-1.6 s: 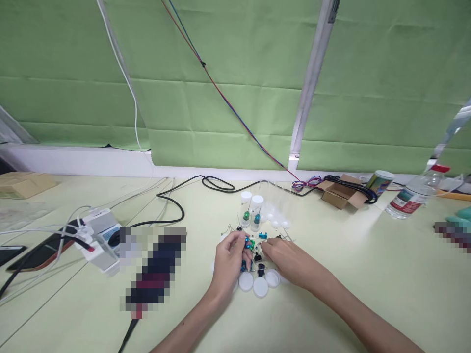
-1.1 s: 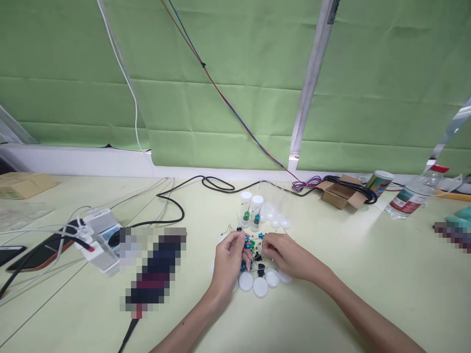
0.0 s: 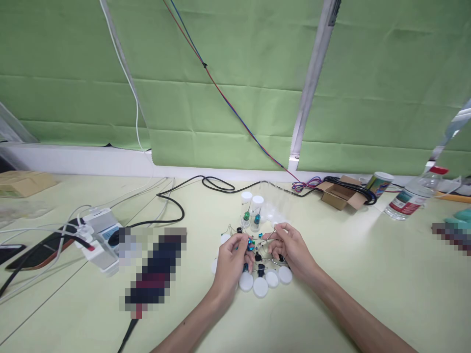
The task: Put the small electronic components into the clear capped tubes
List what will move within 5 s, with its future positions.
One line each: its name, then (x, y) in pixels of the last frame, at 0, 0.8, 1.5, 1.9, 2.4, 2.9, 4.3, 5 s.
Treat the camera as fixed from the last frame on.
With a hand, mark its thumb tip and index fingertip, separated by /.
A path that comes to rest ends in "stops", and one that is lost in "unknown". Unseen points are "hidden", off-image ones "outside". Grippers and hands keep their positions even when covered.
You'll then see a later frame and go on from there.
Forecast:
black electronic component with wire leads: (282, 258) (310, 266) stops
left hand: (252, 234)/(253, 243) (253, 235)/(254, 244) (255, 236)/(256, 244) (254, 238)/(256, 243) (252, 239)/(255, 245) (253, 238)/(256, 243) (253, 237)/(255, 238) (259, 241)/(263, 238)
right hand: (274, 224)/(277, 231) (265, 241)/(262, 244) (267, 247)/(258, 248) (266, 248)/(257, 249) (268, 247)/(258, 251) (264, 250)/(257, 250) (266, 250)/(258, 255) (271, 248)/(262, 249)

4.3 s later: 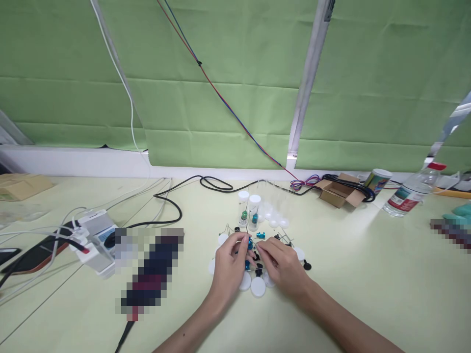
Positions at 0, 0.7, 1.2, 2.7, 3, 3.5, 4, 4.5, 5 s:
blue electronic components with wire leads: (250, 245) (251, 240) (263, 228) (259, 233) stops
left hand: (250, 237)/(253, 237) (256, 241)/(260, 237) (267, 230)/(271, 226) (261, 236)/(265, 231) (261, 236)/(263, 233) (261, 236)/(264, 233) (264, 237)/(267, 233) (265, 237)/(268, 237) (265, 236)/(266, 237)
right hand: (263, 250)/(256, 254) (268, 248)/(259, 249) (278, 237)/(269, 236) stops

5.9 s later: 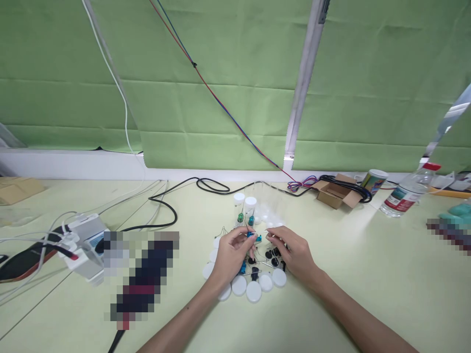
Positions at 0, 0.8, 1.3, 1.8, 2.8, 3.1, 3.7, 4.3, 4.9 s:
blue electronic components with wire leads: (249, 234) (250, 234) (250, 234) (250, 235) (255, 241) (255, 241) (256, 243) (253, 240) (253, 239)
left hand: (258, 235)/(256, 234) (258, 236)/(256, 235) (257, 235)/(257, 234) (257, 237)/(258, 234) (260, 244)/(264, 237) (260, 244)/(265, 239) (261, 245)/(267, 242) (259, 242)/(262, 241) (258, 241)/(260, 238)
right hand: (273, 238)/(265, 233) (273, 241)/(264, 232) (274, 241)/(264, 231) (273, 238)/(265, 233) (273, 233)/(268, 238) (273, 232)/(269, 241) (273, 230)/(272, 244) (272, 231)/(268, 228) (270, 233)/(268, 230)

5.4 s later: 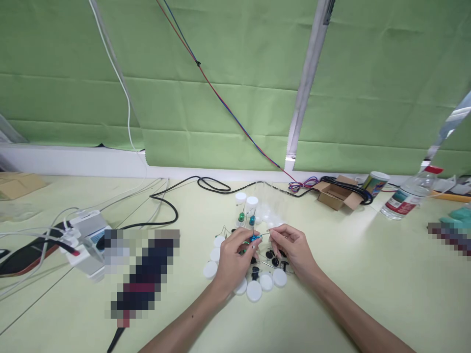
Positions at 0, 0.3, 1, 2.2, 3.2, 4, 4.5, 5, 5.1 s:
right hand: (272, 232)/(272, 236) (272, 232)/(274, 240) (273, 232)/(280, 246) (273, 233)/(271, 236) (274, 229)/(278, 245) (272, 233)/(270, 231) (274, 232)/(275, 239) (273, 231)/(276, 244) (273, 231)/(277, 245)

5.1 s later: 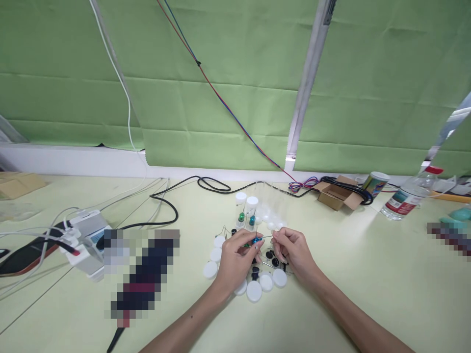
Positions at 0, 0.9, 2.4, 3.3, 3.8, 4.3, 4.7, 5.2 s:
right hand: (273, 231)/(277, 245) (271, 236)/(266, 232) (275, 228)/(274, 243) (272, 233)/(270, 230) (273, 232)/(275, 236) (274, 232)/(279, 244) (274, 233)/(283, 247) (272, 235)/(269, 228)

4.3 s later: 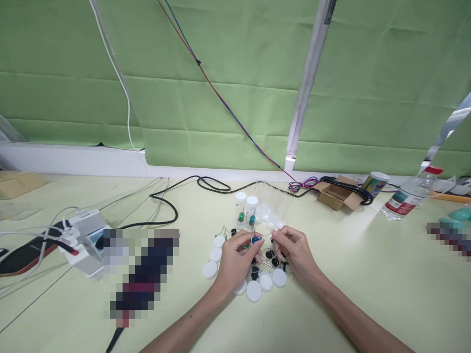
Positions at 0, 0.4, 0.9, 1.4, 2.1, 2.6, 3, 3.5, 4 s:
right hand: (274, 232)/(278, 244) (274, 232)/(283, 247) (272, 235)/(269, 227) (273, 233)/(271, 235) (275, 230)/(278, 243) (275, 231)/(282, 247) (275, 230)/(278, 246) (271, 234)/(269, 232) (271, 233)/(274, 242)

